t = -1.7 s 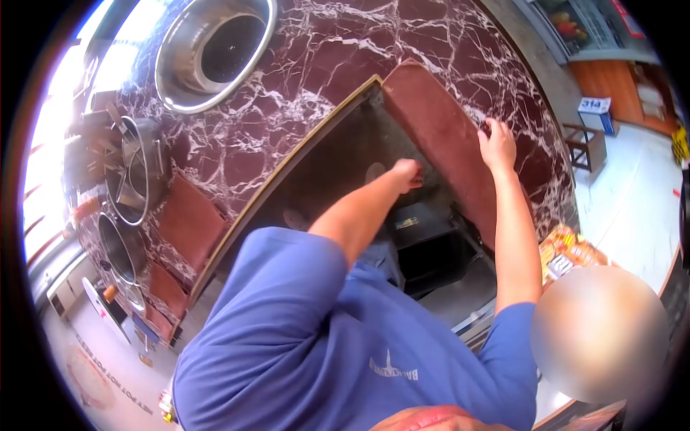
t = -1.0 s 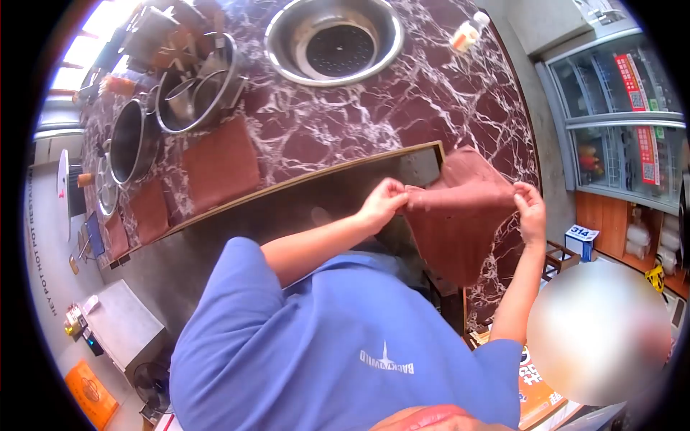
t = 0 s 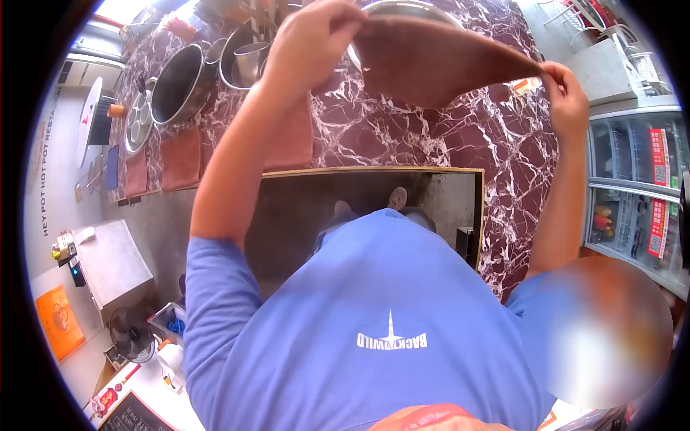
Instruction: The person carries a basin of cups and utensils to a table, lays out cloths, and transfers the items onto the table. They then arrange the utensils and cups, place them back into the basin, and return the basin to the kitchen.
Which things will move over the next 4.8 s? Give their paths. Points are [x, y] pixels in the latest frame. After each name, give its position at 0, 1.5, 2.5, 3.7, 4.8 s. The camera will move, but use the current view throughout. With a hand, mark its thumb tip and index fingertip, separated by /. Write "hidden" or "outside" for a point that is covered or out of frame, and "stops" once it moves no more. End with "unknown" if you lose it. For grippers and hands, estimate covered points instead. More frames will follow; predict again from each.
brown cloth: [431, 59] [417, 129] [407, 136] stops
steel cup dipper with wooden handle: [250, 62] [250, 62] [255, 64] [355, 132] [359, 385]
steel cup dipper with wooden handle: hidden hidden [281, 40] [287, 41] [370, 320]
left hand: [360, 23]/[359, 17] [409, 130]/[401, 109] [197, 152]/[199, 149] [256, 5]/[250, 4] [350, 192]/[364, 183]
right hand: [545, 74]/[544, 68] [421, 139]/[425, 116] [271, 12]/[279, 4] [458, 103]/[466, 108] [321, 406]/[324, 404]

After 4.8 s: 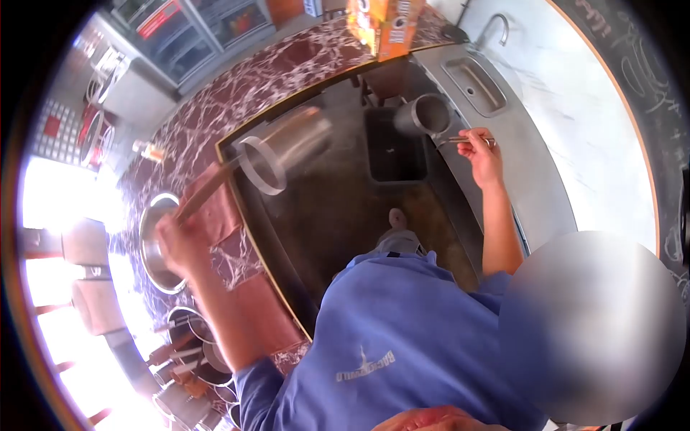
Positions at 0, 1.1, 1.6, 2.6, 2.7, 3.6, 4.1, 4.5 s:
steel cup dipper with wooden handle: [423, 115] [488, 88] stops
steel cup dipper with wooden handle: [282, 149] [467, 69] stops
noodle strainer with long wooden handle: hidden hidden hidden [194, 346] [194, 346] [200, 326] [184, 358] [155, 381]
round mesh skimmer with wooden handle: [208, 329] [208, 329] [208, 329] [208, 329] [208, 329] [208, 329] [187, 340] [155, 368]
long black chopsticks: hidden hidden hidden [188, 375] [173, 375] [162, 328] [153, 345] [117, 347]
left hand: [174, 215]/[173, 211] [414, 111]/[403, 112] [262, 330]/[253, 332] [263, 331]/[250, 334] [254, 337]/[248, 338] [160, 351]/[164, 352] [155, 382]/[158, 382] [154, 417]/[153, 418]
right hand: [471, 134]/[468, 134] [470, 119]/[470, 115] [318, 203]/[315, 198] [191, 371]/[188, 367] [176, 372]/[173, 368] [173, 324]/[164, 308] [157, 337]/[154, 330] [118, 325]/[121, 320]

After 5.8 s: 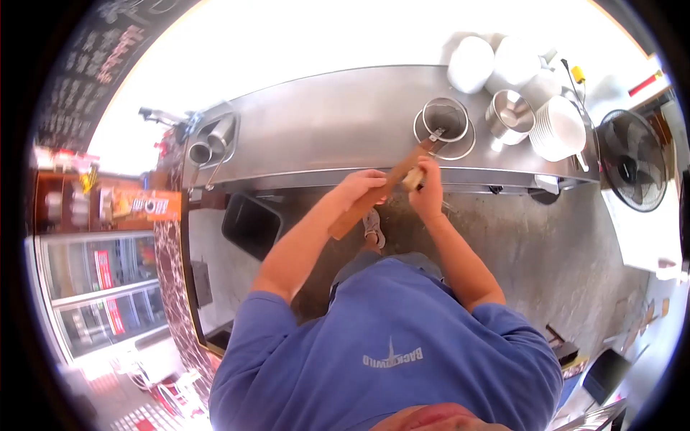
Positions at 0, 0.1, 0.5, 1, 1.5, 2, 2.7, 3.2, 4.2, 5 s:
noodle strainer with long wooden handle: [443, 119] [447, 125] [421, 89] [412, 83] [408, 86] hidden hidden hidden hidden hidden
round mesh skimmer with wooden handle: [444, 131] [448, 131] [439, 96] [439, 85] hidden hidden hidden hidden hidden hidden
long black chopsticks: [419, 185] [406, 182] [417, 136] [370, 119] [344, 138] [332, 160] hidden hidden hidden hidden
pair of nested steel scoops: outside outside outside outside outside outside outside [320, 417] [218, 329] [253, 121]
left hand: [384, 179]/[388, 179] [375, 172]/[379, 173] [363, 125]/[366, 126] [360, 118]/[355, 98] [291, 299]/[286, 299] [353, 406]/[352, 407] [370, 418]/[376, 424] [370, 419]/[375, 426] [371, 415]/[377, 419] [365, 407]/[376, 412]
right hand: [417, 173]/[428, 163] [402, 182]/[408, 164] [381, 142]/[378, 123] [331, 162]/[328, 160] [353, 139]/[353, 130] [304, 203]/[296, 201] outside outside [219, 310]/[211, 303] [268, 152]/[271, 136]

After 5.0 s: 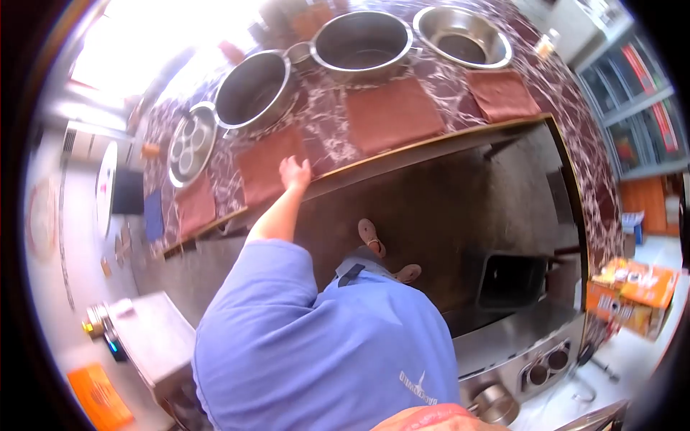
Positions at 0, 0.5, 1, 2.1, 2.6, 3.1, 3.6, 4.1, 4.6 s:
two black-handled scissors: [182, 116] [182, 116] [182, 116] [181, 110] [182, 114] [199, 123] [284, 150] [291, 162] [291, 162]
small metal spoons: hidden hidden hidden hidden [191, 147] [191, 147] [191, 147] [191, 147] [197, 134]
left hand: [307, 160]/[293, 155] [291, 177]/[283, 170] [294, 176]/[282, 165] [191, 110]/[179, 114] [182, 116]/[180, 117] [191, 138]/[185, 138] [295, 167]/[293, 163] [197, 184]/[190, 183] [199, 188]/[193, 186]
right hand: [479, 388]/[479, 397] [508, 316]/[510, 321] [402, 131]/[401, 120] [365, 180]/[380, 168] [357, 212]/[365, 212] [238, 114]/[238, 126] [291, 137]/[293, 138] [191, 150]/[188, 144] [191, 125]/[195, 123]

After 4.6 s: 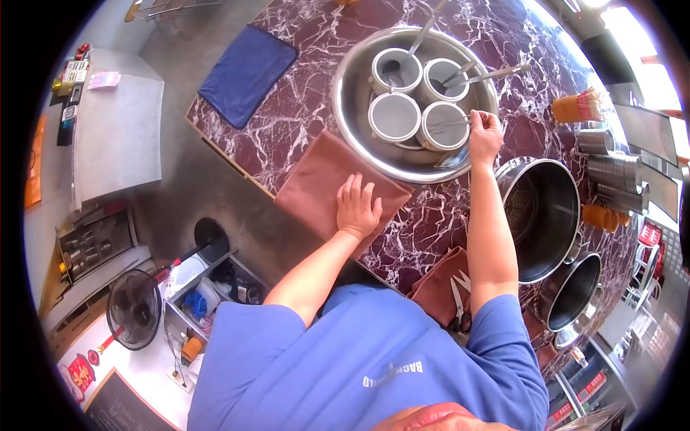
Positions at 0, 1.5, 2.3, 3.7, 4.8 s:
small metal spoons: [453, 123] [565, 268] stops
small round steel dish: hidden hidden [651, 190] [557, 330] hidden
small round steel dish: hidden hidden hidden [448, 202] [466, 193]
left hand: [378, 200]/[371, 183] [377, 198]/[374, 182] [381, 199]/[377, 182] [428, 209]/[424, 191] [415, 66]/[405, 58]
right hand: [470, 112]/[473, 115] [594, 273]/[601, 272] [639, 189]/[641, 187] [515, 319]/[522, 317] [528, 343]/[530, 340]

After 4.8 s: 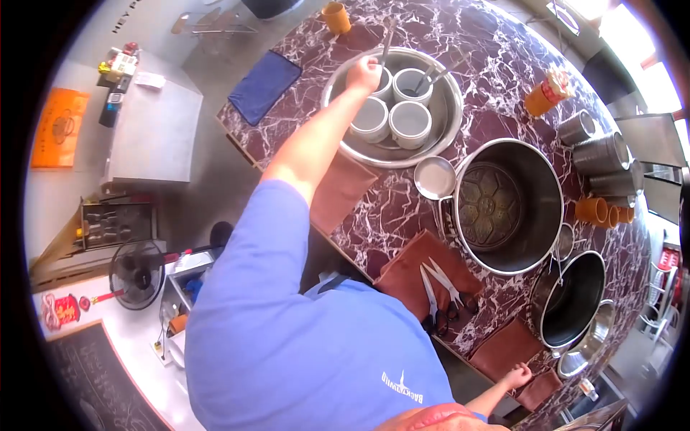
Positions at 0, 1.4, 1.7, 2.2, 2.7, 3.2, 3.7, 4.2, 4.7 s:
long steel ladle: [385, 52] [346, 139] [365, 174] [405, 201] [413, 196] [406, 208] stops
long steel ladle: [442, 73] [422, 104] [427, 105] [488, 131] [553, 372] hidden hidden hidden hidden
left hand: [379, 68]/[374, 64] [332, 152]/[338, 147] [356, 191]/[359, 187] [384, 232]/[397, 227] [381, 233]/[394, 232] [369, 217]/[384, 204] [322, 154]/[316, 142] stops
right hand: [522, 367]/[525, 363] [422, 125]/[428, 120] [431, 131]/[437, 122] [488, 187]/[496, 176] [534, 380]/[539, 381] [533, 366]/[540, 369] [417, 130]/[415, 118] [440, 83]/[451, 78] [442, 89]/[450, 71]

